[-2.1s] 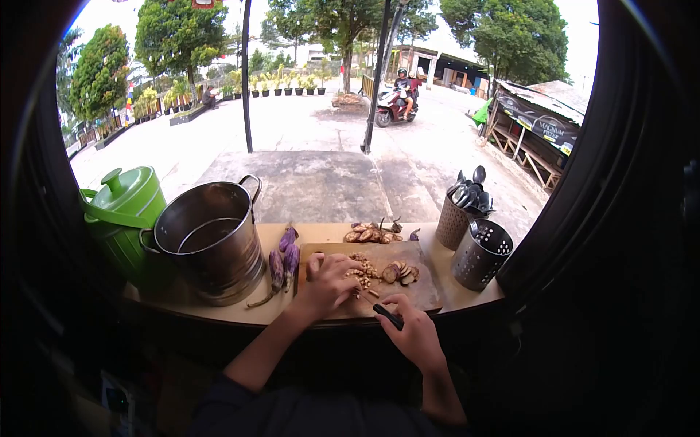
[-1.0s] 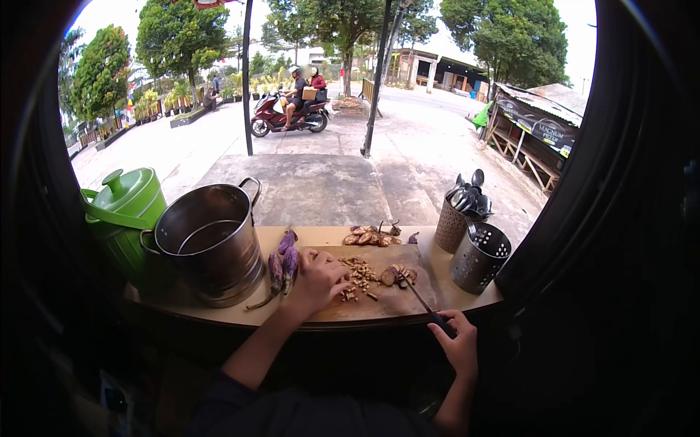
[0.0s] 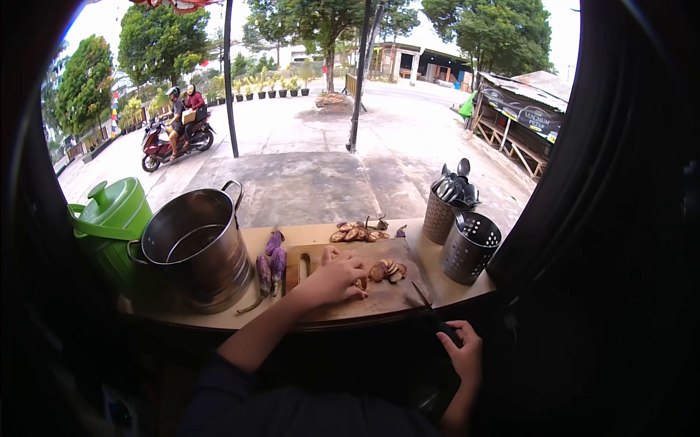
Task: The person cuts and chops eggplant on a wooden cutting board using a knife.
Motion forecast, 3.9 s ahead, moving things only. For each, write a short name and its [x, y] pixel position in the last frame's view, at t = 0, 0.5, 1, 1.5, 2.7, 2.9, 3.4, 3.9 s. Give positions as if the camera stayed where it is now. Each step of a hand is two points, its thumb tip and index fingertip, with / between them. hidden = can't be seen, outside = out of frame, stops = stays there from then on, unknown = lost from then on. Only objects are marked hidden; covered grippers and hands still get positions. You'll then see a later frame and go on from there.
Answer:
black-handled kitchen knife: [435, 315] [374, 324] [370, 299] [360, 318] [352, 312] [346, 306] [352, 309] [342, 300]
small eggplant strip: [362, 293] [335, 276] [330, 292] stops
left hand: [363, 295]/[362, 284] [335, 282]/[329, 275] [334, 297]/[327, 290] stops
right hand: [439, 334]/[447, 326] [386, 340]/[389, 323] [376, 314]/[378, 297] [371, 335]/[368, 316] [359, 327]/[358, 311] [353, 318]/[352, 301] [359, 324]/[359, 307] [348, 315]/[347, 299]

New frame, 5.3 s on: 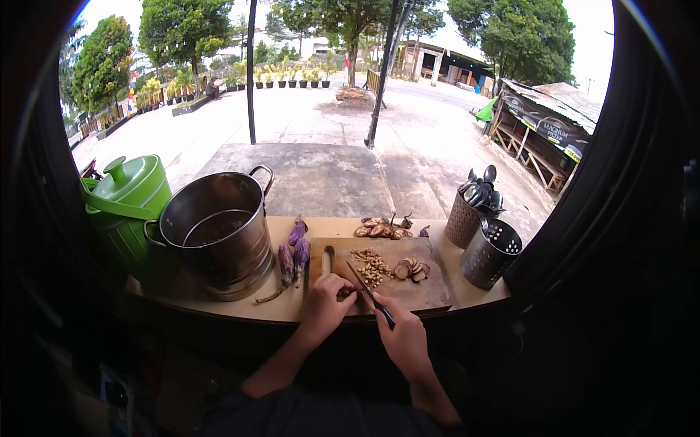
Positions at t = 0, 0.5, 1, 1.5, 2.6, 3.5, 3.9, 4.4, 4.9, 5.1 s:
black-handled kitchen knife: [373, 298] [370, 301] [373, 304] [393, 300] [461, 325] [434, 319] [393, 320] [393, 306] [393, 313] [388, 321]
round eggplant slice: [400, 270] [400, 270] [400, 270] [400, 270] [400, 270] [398, 269] [370, 269] [357, 293] stops
left hand: [355, 294]/[350, 290] [354, 296]/[350, 290] [354, 295]/[350, 290] [357, 281]/[368, 269] [398, 274]/[398, 261] [401, 268]/[402, 261] [370, 274]/[373, 263] [346, 296]/[350, 287] [358, 298]/[354, 286] [355, 299]/[351, 286]
right hand: [377, 312]/[379, 294] [375, 315]/[376, 298] [376, 319]/[379, 302] [399, 310]/[410, 300] [462, 345]/[474, 338] [437, 338]/[447, 330] [407, 335]/[414, 321] [400, 322]/[402, 306] [399, 330]/[402, 313] [392, 335]/[393, 316]

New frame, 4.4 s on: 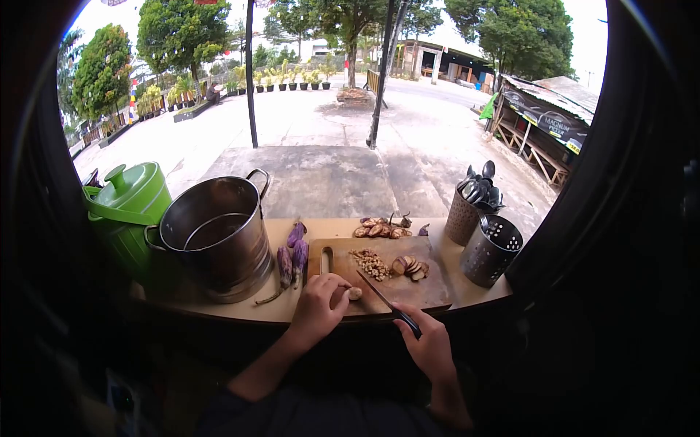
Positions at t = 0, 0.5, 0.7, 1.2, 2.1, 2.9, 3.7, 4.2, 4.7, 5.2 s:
black-handled kitchen knife: [390, 306] [390, 313] [385, 321] [380, 314] [378, 313] [364, 302] [373, 315] [361, 303] [369, 310] [371, 314]
right hand: [397, 322]/[399, 305] [397, 330]/[399, 313] [389, 335]/[389, 316] [387, 330]/[386, 315] [384, 325]/[382, 307] [372, 319]/[370, 302] [381, 332]/[380, 315] [368, 319]/[365, 301] [375, 323]/[374, 303] [377, 331]/[377, 314]

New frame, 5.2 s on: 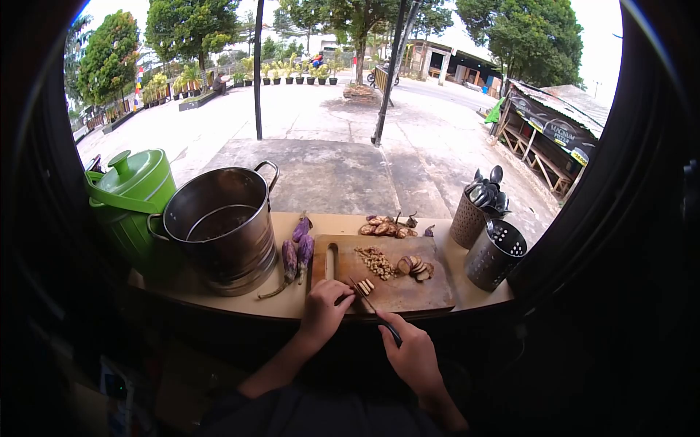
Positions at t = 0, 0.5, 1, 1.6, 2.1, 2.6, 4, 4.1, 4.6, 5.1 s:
black-handled kitchen knife: [376, 312] [366, 303] [373, 308] [373, 312] [371, 309] [373, 308] [381, 309] [378, 310] [397, 325] [409, 325]
left hand: [351, 298]/[349, 292] [351, 298]/[349, 293] [352, 297]/[350, 291] [349, 296]/[348, 292] [350, 296]/[347, 292] [350, 295]/[349, 291] [356, 296]/[356, 278] [355, 300]/[362, 285] [353, 295]/[358, 287] [355, 298]/[354, 290]
right hand: [382, 330]/[382, 314] [375, 322]/[374, 307] [378, 323]/[378, 306] [379, 326]/[379, 309] [377, 324]/[376, 307] [380, 322]/[381, 305] [385, 323]/[391, 301] [384, 324]/[389, 304] [402, 340]/[409, 318] [411, 338]/[418, 320]

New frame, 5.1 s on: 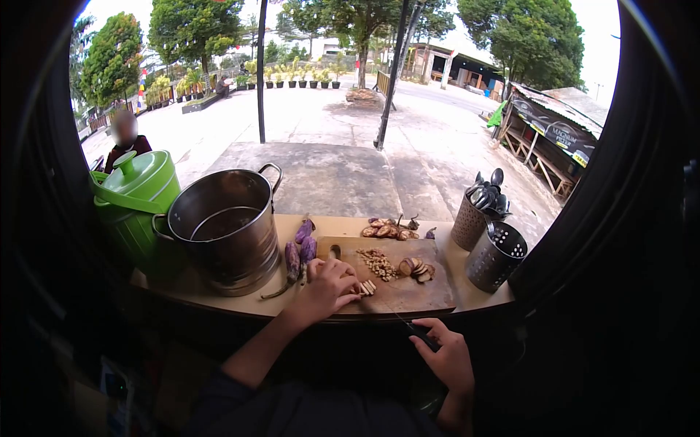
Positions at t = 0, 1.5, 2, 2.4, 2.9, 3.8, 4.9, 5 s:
black-handled kitchen knife: [410, 326] [388, 316] [384, 317] [380, 318] [384, 316] [380, 316] [371, 311] [369, 311]
right hand: [412, 338]/[419, 321] [391, 329]/[392, 312] unknown

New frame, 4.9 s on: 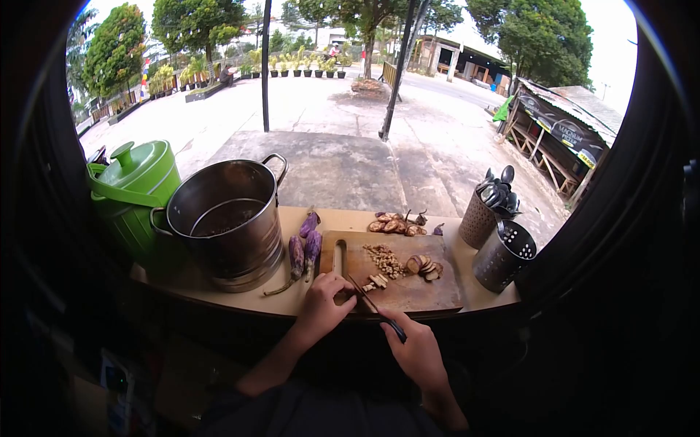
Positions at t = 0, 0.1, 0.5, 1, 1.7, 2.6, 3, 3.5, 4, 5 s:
black-handled kitchen knife: [378, 311] [376, 310] [382, 302] [416, 309] [423, 314] [389, 319] [395, 316] [395, 315] [391, 318] [387, 315]
left hand: [354, 298]/[349, 290] [353, 298]/[350, 290] [354, 295]/[351, 289] [368, 277]/[368, 270] [375, 284]/[377, 277] [358, 277]/[352, 266] [363, 295]/[355, 286] stops
right hand: [383, 326]/[384, 310] [380, 323]/[381, 307] [385, 318]/[386, 300] [418, 324]/[422, 307] [426, 332]/[429, 314] [401, 337]/[398, 318] [400, 330]/[401, 312] [398, 330]/[399, 311] [396, 335]/[397, 316] [389, 327]/[390, 309]

